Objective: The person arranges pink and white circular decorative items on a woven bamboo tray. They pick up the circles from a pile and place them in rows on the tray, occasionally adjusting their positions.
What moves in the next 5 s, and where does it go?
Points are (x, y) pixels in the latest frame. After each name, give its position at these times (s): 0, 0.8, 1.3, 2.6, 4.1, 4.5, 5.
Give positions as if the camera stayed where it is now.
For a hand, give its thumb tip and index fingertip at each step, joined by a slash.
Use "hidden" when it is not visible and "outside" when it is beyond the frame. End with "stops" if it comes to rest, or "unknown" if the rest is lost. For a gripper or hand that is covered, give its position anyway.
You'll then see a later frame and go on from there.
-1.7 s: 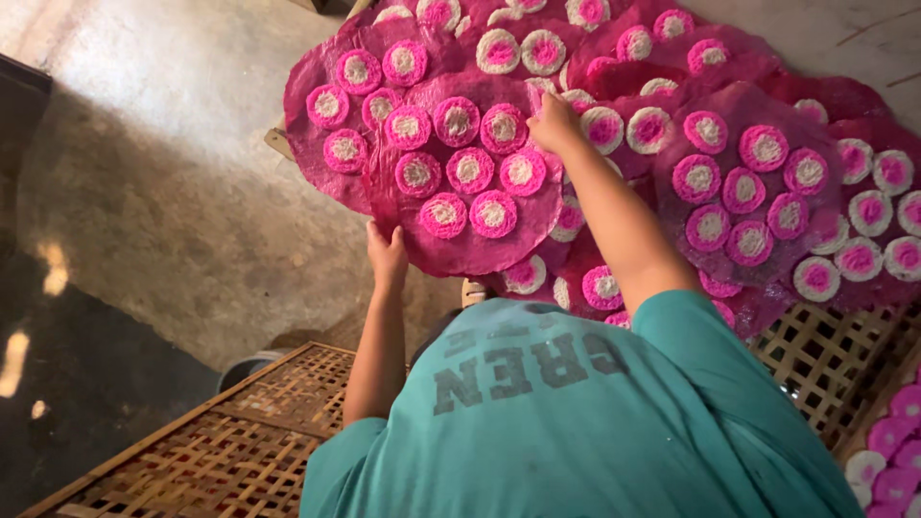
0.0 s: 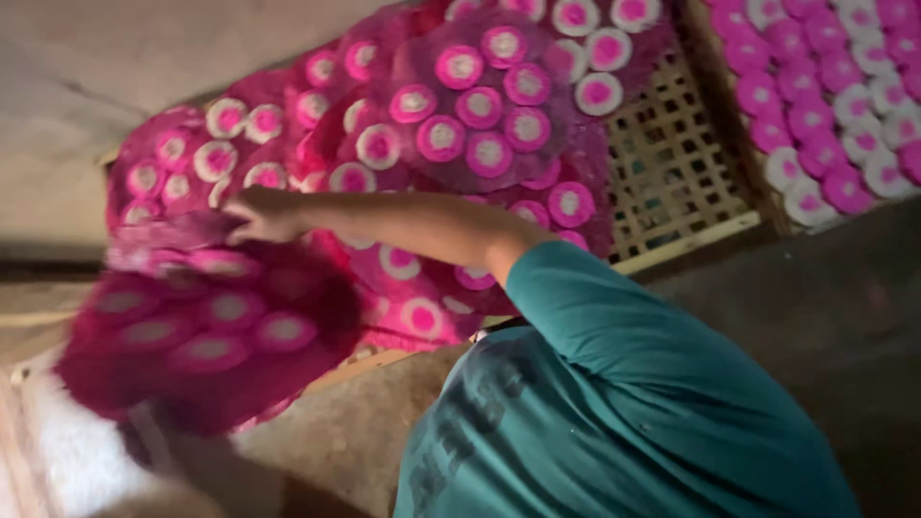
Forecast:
pink round mesh sheet: (209, 331) (815, 24) outside outside stops
left hand: (147, 408)/(139, 403) (486, 141)/(479, 136) outside outside outside outside outside
right hand: (232, 243)/(221, 221) outside outside outside outside outside outside

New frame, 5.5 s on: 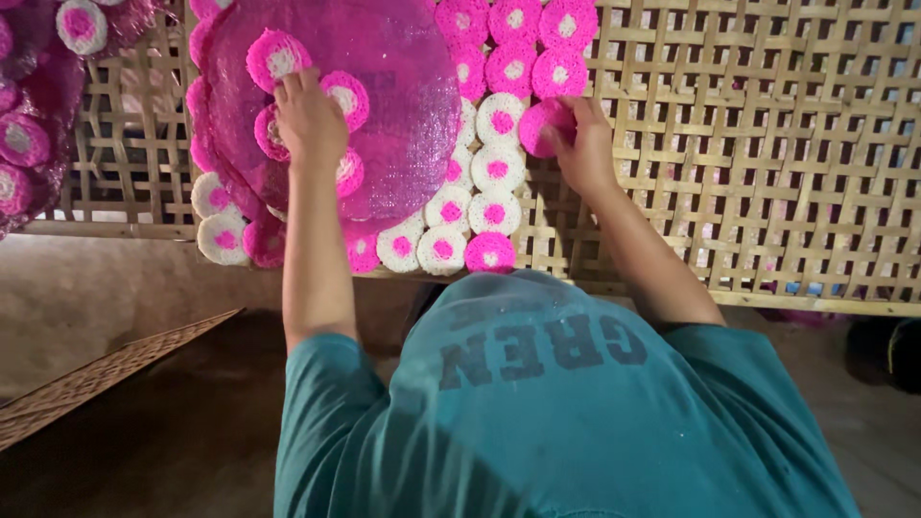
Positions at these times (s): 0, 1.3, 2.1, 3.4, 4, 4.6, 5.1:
pink round mesh sheet: (331, 101) (331, 101) (331, 101) (396, 111) (477, 89) (423, 55) (524, 37)
pink disc with white centre: (544, 128) (546, 74) stops
pink disc with white centre: (343, 101) (522, 166) (452, 115) stops
pink disc with white centre: (344, 171) (362, 148) (545, 176) (476, 180) stops
pink disc with white centre: (279, 60) (279, 60) (279, 60) (563, 212) (471, 218) stops
pink disc with white centre: (272, 132) (272, 132) (272, 132) (272, 132) (518, 75) outside outside
left hand: (329, 101)/(309, 75) (354, 128)/(369, 143) (311, 107)/(247, 79) (304, 84)/(272, 64) (441, 70)/(416, 43) (333, 120)/(321, 104) (512, 96)/(501, 63)
right hand: (548, 131)/(559, 98) (528, 159)/(535, 129) (559, 178)/(569, 156) (577, 214)/(583, 193) (517, 72)/(514, 62) outside (535, 53)/(514, 23)

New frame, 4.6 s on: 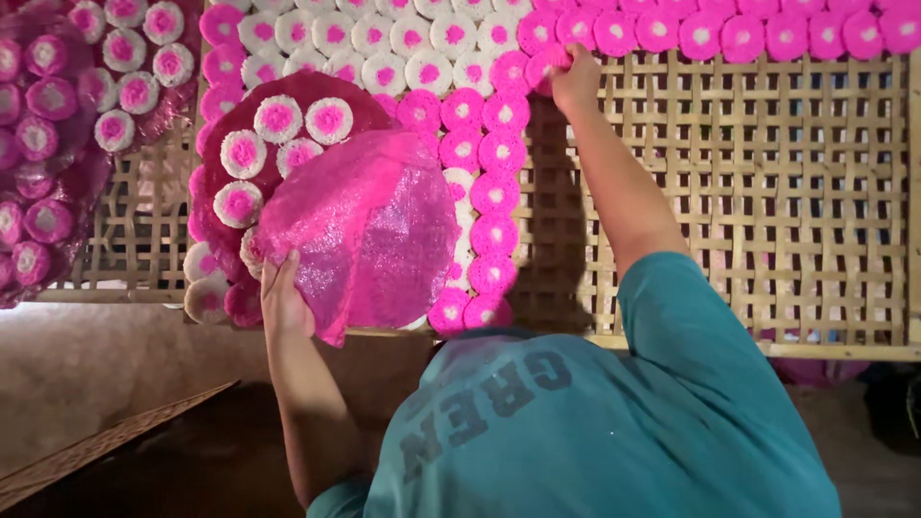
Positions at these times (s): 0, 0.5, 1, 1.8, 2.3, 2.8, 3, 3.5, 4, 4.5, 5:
pink round mesh sheet: (360, 230) (443, 249) hidden hidden hidden hidden hidden hidden hidden hidden hidden
pink disc with white centre: (548, 69) (497, 79) (497, 79) (497, 79) (497, 79) (497, 79) (497, 79) (497, 79) (497, 79) hidden hidden
white disc with pink centre: (341, 186) (341, 186) (341, 186) (341, 186) (346, 206) (458, 139) (447, 145) (456, 142) stops
white disc with pink centre: (328, 119) (328, 119) (328, 119) (328, 119) (328, 119) (328, 119) (218, 177) (453, 192) (437, 193) stops
white disc with pink centre: (299, 157) (299, 157) (299, 157) (299, 157) (299, 157) (263, 178) (250, 185) (223, 200) (236, 205) (448, 220) (428, 232)
left hand: (294, 252)/(284, 233) (458, 237)/(448, 199) (323, 214)/(312, 189) (268, 184)/(248, 173) (382, 190)/(367, 171) (254, 165)/(240, 144) (285, 163)/(272, 145) (251, 193)/(214, 169) (282, 200)/(273, 192) (305, 228)/(280, 198) (333, 249)/(325, 240)
right hand: (557, 66)/(563, 51) (480, 188)/(459, 160) unknown

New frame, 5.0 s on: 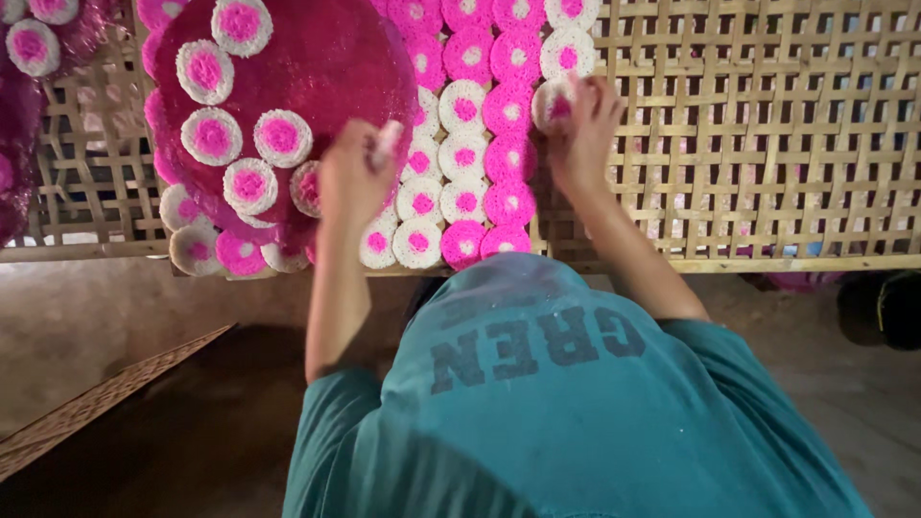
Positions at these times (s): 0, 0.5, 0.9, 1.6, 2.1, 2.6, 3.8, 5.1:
dark red round mesh sheet: (281, 101) (281, 101) (281, 101) (281, 101) (281, 101) (279, 101) (474, 119) (457, 118)
white disc with pink centre: (555, 105) (565, 88) stops
white disc with pink centre: (386, 144) (542, 161) (561, 128) stops
white disc with pink centre: (309, 189) (323, 181) (349, 196) (551, 180) (561, 167) stops
white disc with pink centre: (282, 138) (282, 138) (282, 138) (278, 112) (481, 191) (548, 218) (496, 233) (496, 233)
white disc with pink centre: (242, 23) (242, 23) hidden hidden hidden hidden (466, 40) outside
white disc with pink centre: (204, 70) (204, 70) (204, 70) (204, 70) (204, 70) (204, 70) (204, 70) (532, 2)
left hand: (391, 161)/(381, 151) (328, 187)/(317, 151) (343, 197)/(343, 186) (281, 123)/(254, 98) (453, 204)/(445, 172) (411, 128)/(367, 66) (410, 112)/(386, 92) (467, 74)/(457, 47)
right hand: (550, 129)/(554, 93) (549, 156)/(555, 131) (534, 167)/(533, 152) (558, 180)/(566, 148) (517, 175)/(485, 177) (550, 216)/(566, 182) (467, 75)/(458, 63) (543, 8)/(542, 5)

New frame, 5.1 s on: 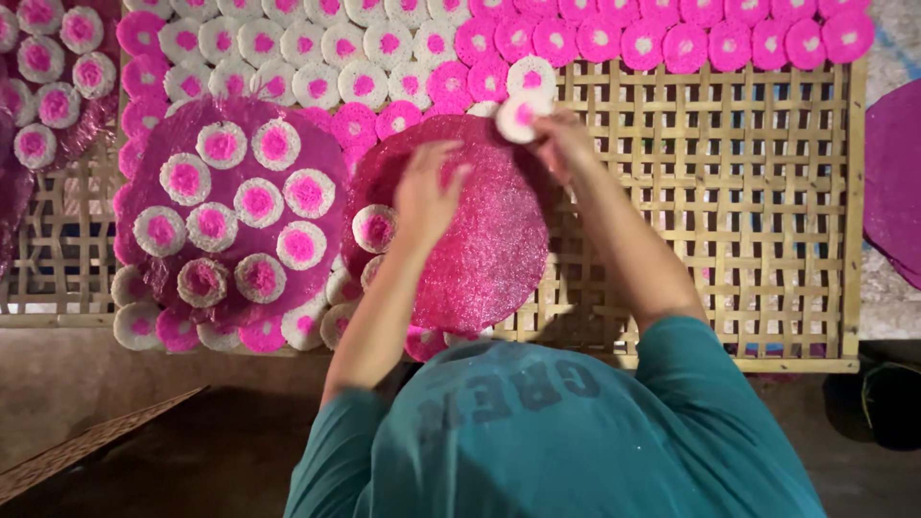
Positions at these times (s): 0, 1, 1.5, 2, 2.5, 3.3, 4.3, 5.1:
dark red round mesh sheet: (449, 223) (449, 223) (449, 223) (474, 196) (456, 222) (707, 125) (866, 211) (866, 211)
purple round mesh sheet: (233, 209) (233, 209) (233, 209) (233, 209) (233, 209) (233, 209) (233, 209) (204, 221)
white disc with pink centre: (521, 118) (560, 71) stops
white disc with pink centre: (374, 227) (551, 128) (608, 64) (596, 64) stops
white disc with pink centre: (374, 273) (374, 273) (374, 273) (469, 238) (651, 74) hidden (496, 192) (496, 192)
left hand: (462, 173)/(453, 150) (420, 243)/(391, 215) (370, 249)/(345, 230) (404, 225)/(382, 209) (373, 251)/(373, 249) (456, 268)/(453, 239) (331, 227)/(310, 210) (273, 195)/(266, 185)
right hand: (530, 116)/(529, 111) (564, 118)/(566, 103) (618, 64)/(627, 41) (476, 218)/(465, 215) (649, 69)/(656, 51) (824, 144)/(856, 123) (880, 240)/outside (818, 246)/(868, 230)

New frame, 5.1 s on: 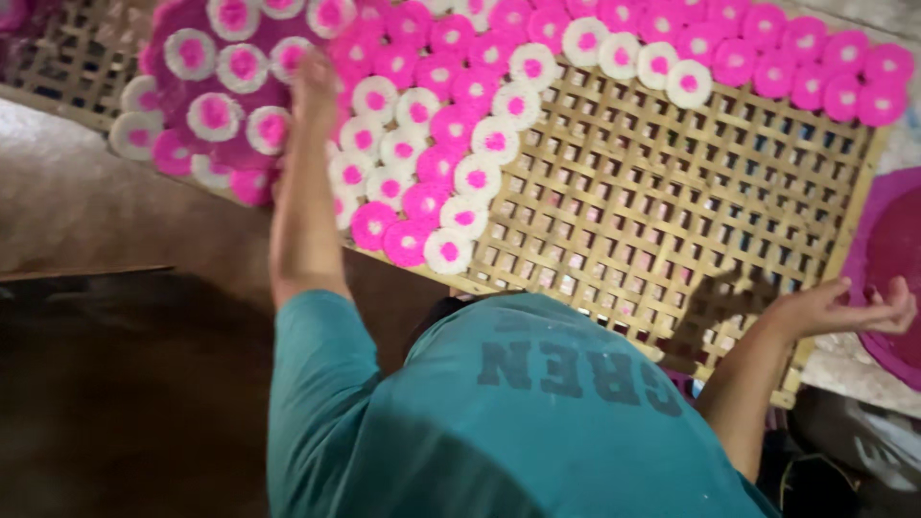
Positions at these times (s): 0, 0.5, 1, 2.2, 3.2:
purple round mesh sheet: (242, 65) (485, 137) (462, 141) stops
white disc with pink centre: hidden (510, 79) (535, 104) (668, 66) (685, 50)
white disc with pink centre: hidden (527, 89) (527, 89) (556, 56) (607, 105)
left hand: (330, 62)/(325, 49) (533, 234)/(541, 215) (486, 113)/(488, 92) (523, 74)/(524, 68) (562, 122)/(562, 113)
right hand: (848, 286)/(908, 281) (756, 202)/(778, 189) (533, 113)/(544, 91) (643, 65)/(666, 45) (707, 147)/(707, 139)

